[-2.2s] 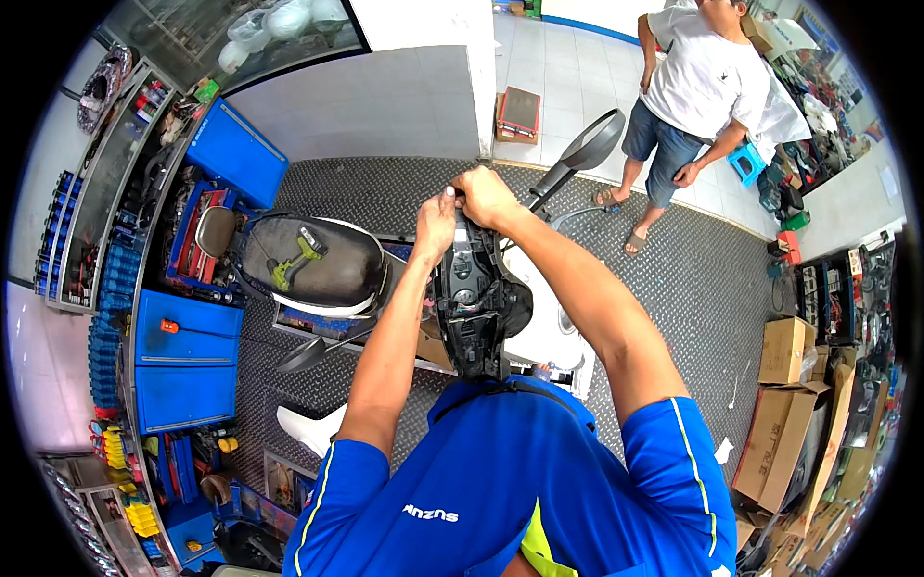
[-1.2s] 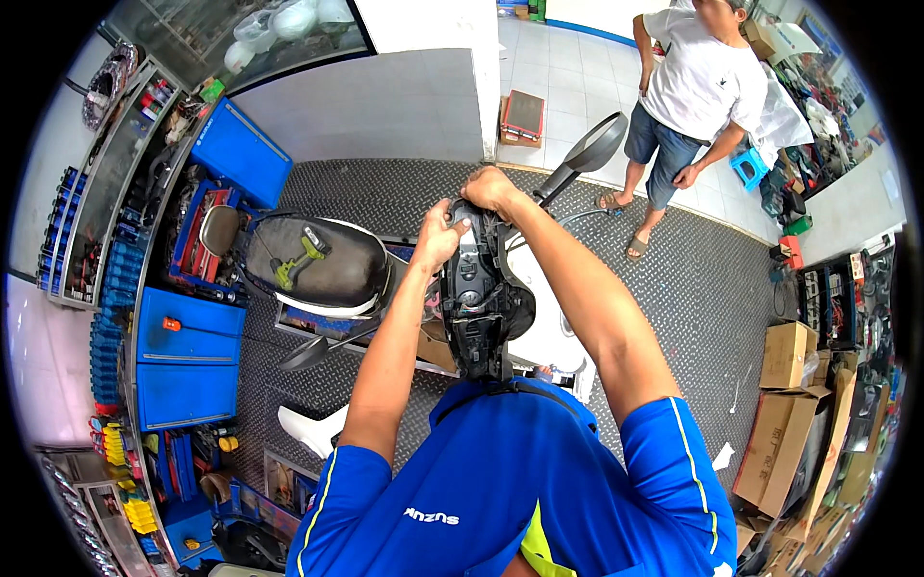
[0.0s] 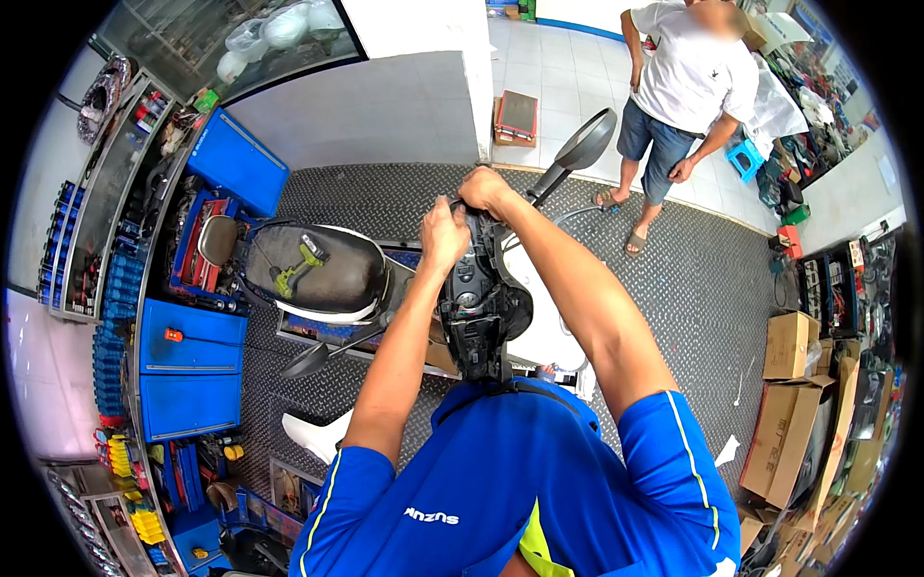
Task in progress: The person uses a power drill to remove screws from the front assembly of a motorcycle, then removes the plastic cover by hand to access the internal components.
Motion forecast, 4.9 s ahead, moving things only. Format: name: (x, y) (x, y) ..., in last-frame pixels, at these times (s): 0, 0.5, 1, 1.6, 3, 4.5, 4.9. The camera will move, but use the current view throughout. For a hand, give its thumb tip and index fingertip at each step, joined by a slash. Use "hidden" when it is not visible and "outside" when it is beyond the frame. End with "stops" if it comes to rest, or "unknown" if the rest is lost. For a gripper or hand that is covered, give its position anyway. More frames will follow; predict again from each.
black plastic headlight housing assembly: (478, 294) (478, 296) (479, 298) (477, 290) (458, 309) stops
left hand: (462, 207)/(448, 208) (464, 209)/(452, 210) (464, 210)/(453, 215) (445, 363)/(434, 369) (445, 393)/(432, 383) (453, 404)/(437, 383) (450, 387)/(445, 391)
right hand: (469, 194)/(467, 193) (467, 190)/(469, 187) (466, 196)/(471, 190) (468, 190)/(469, 186) (472, 258)/(477, 252) (477, 374)/(475, 374) (476, 370)/(476, 369)

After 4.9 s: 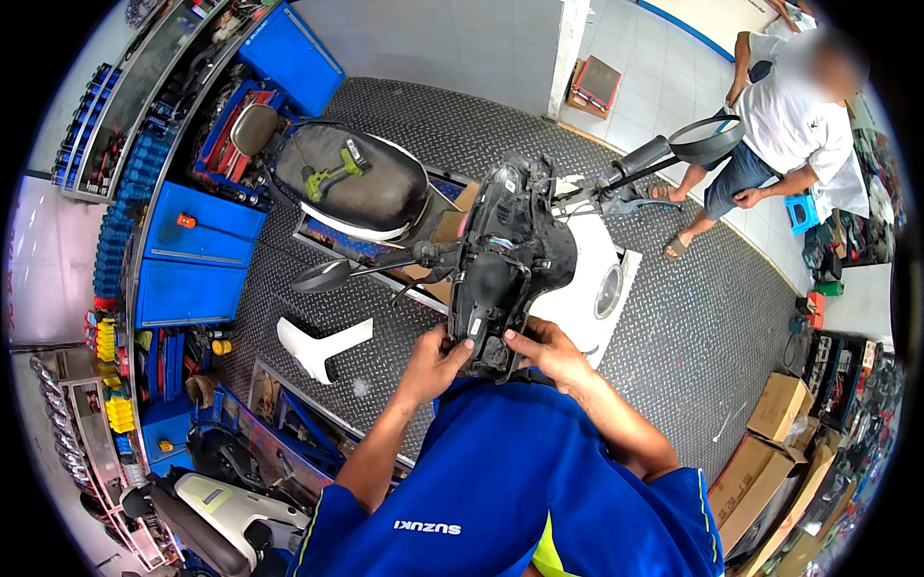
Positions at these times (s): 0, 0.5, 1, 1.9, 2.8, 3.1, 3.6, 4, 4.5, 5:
black plastic headlight housing assembly: (505, 267) (513, 269) (514, 272) (513, 269) (518, 270) stops
left hand: (471, 342)/(463, 343) (489, 347)/(480, 354) (482, 345)/(484, 352) (473, 324)/(471, 333) (486, 333)/(491, 337) (488, 334)/(494, 339) (492, 336)/(489, 347) (491, 335)/(490, 346) (491, 336)/(491, 346) (499, 330)/(492, 339)
right hand: (505, 331)/(502, 329) (513, 322)/(497, 317) (518, 339)/(495, 321) (508, 336)/(498, 321) (523, 346)/(507, 322) (532, 352)/(509, 320) (533, 353)/(510, 326) (525, 347)/(509, 330) (535, 350)/(511, 326) (536, 352)/(511, 331)

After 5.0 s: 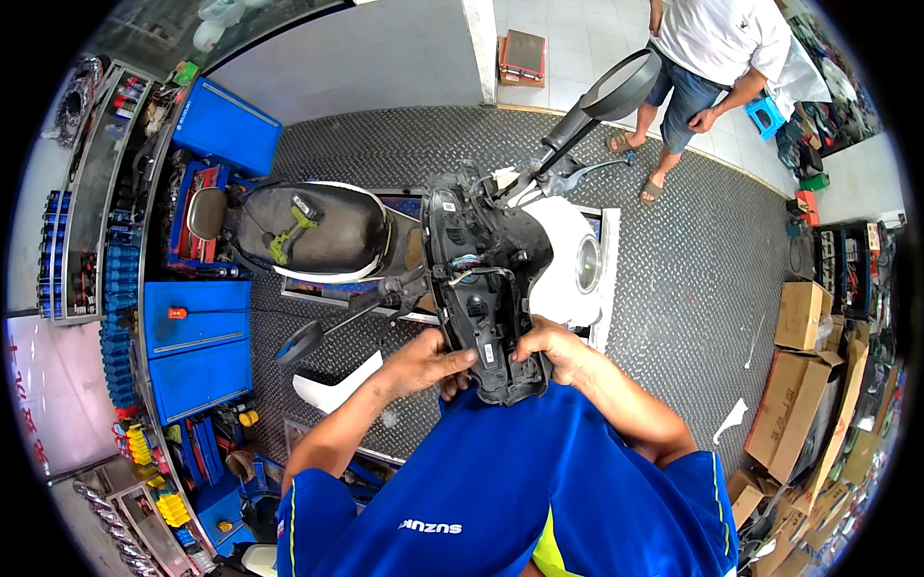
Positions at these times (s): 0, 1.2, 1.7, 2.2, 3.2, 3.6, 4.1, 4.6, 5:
black plastic headlight housing assembly: (484, 283) (511, 280) (533, 295) (530, 292) (504, 245) (498, 242) stops
left hand: (473, 346)/(474, 353) (456, 272)/(470, 279) (481, 266)/(486, 263) (468, 247)/(476, 255) (476, 258)/(474, 254) (472, 259)/(464, 254) (477, 261)/(471, 259) (474, 269)/(472, 264) (471, 236)/(464, 226)
right hand: (516, 356)/(488, 342) (548, 339)/(532, 295) (580, 368)/(557, 314) (573, 367)/(551, 311) (510, 281)/(532, 242) (498, 273)/(535, 199) (501, 274)/(525, 202) stops

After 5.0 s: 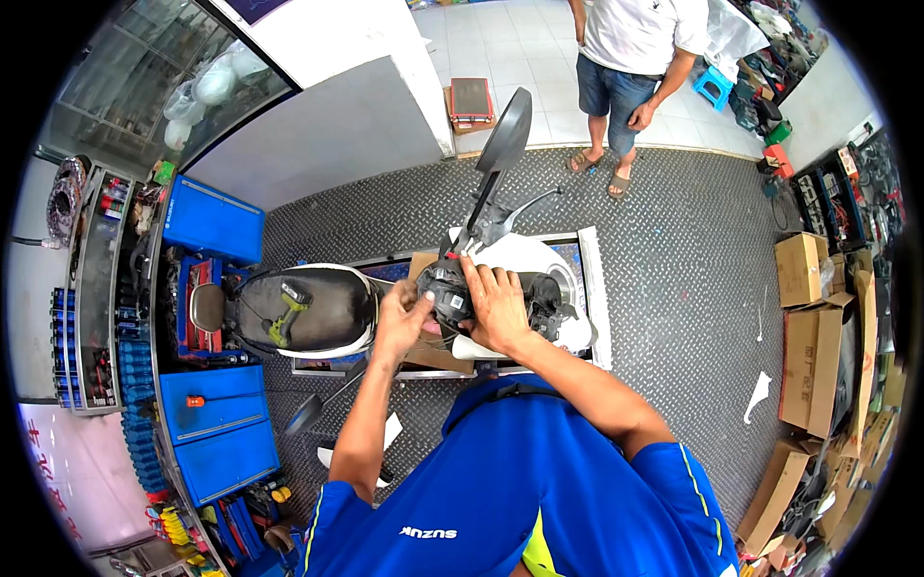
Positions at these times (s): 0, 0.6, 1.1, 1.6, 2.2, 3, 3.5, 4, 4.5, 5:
black plastic headlight housing assembly: (456, 296) (463, 296) (463, 293) (467, 294) (474, 299) (439, 290) (441, 290) (436, 289) stops
left hand: (435, 295)/(429, 286) (443, 301)/(430, 307) (442, 304)/(431, 313) (447, 304)/(435, 314) (431, 299)/(444, 301) (401, 283)/(408, 295) (412, 274)/(422, 273) (405, 274)/(419, 271) (412, 274)/(420, 263) (427, 305)/(420, 285)
right hand: (468, 324)/(470, 253) (477, 321)/(461, 255) (484, 320)/(464, 259) (490, 318)/(466, 259) (494, 334)/(500, 295) (442, 324)/(460, 286) (448, 324)/(458, 283) (444, 324)/(452, 282) (436, 312)/(451, 278) (448, 310)/(455, 286)

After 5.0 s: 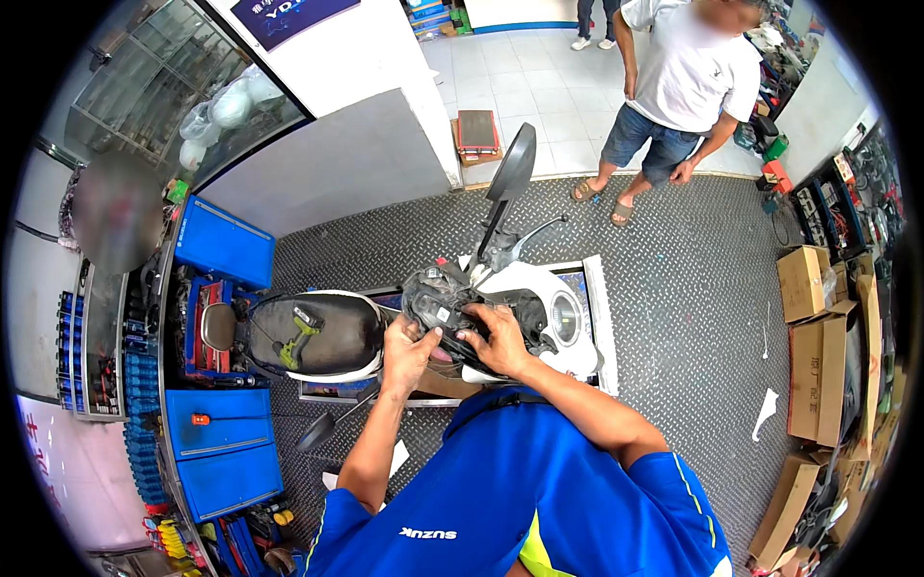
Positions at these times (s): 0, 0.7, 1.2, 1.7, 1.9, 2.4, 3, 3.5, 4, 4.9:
left hand: (441, 329)/(434, 309) (459, 333)/(448, 317) (452, 332)/(442, 315) (453, 328)/(440, 312) (456, 331)/(442, 314) (446, 327)/(440, 311) (443, 325)/(436, 311) (444, 320)/(440, 306) (442, 341)/(441, 318) (414, 335)/(440, 320)
right hand: (460, 334)/(468, 311) (470, 320)/(476, 314) (466, 320)/(475, 317) (465, 323)/(475, 319) (469, 323)/(478, 319) (464, 340)/(473, 315) (467, 352)/(470, 306) (466, 354)/(472, 307) (448, 345)/(464, 301) (443, 334)/(449, 303)

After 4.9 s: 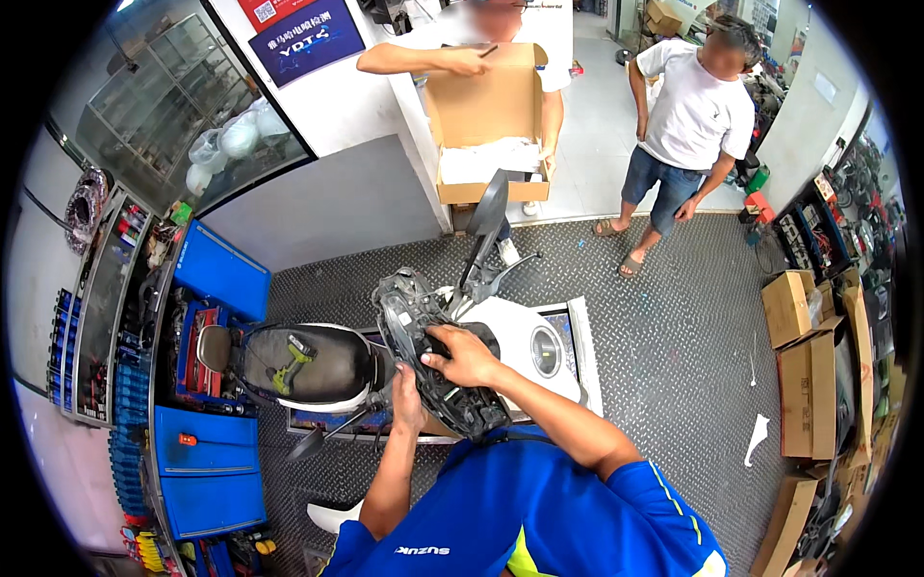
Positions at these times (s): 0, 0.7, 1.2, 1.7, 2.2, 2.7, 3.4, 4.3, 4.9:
dusty gray plastic cover: hidden hidden hidden hidden hidden hidden hidden (450, 363) (518, 341)
left hand: (399, 362)/(424, 351) (387, 355)/(418, 345) (399, 359)/(423, 352) (401, 360)/(426, 363) (425, 380)/(428, 371) (435, 394)/(430, 378) (432, 396)/(433, 384) stops
right hand: (425, 360)/(431, 333) (458, 423)/(468, 392) (447, 429)/(467, 388) (444, 422)/(471, 381) (440, 415)/(474, 370) (439, 412)/(471, 372) (443, 413)/(472, 372) (470, 416)/(465, 389) (566, 384)/(522, 361)

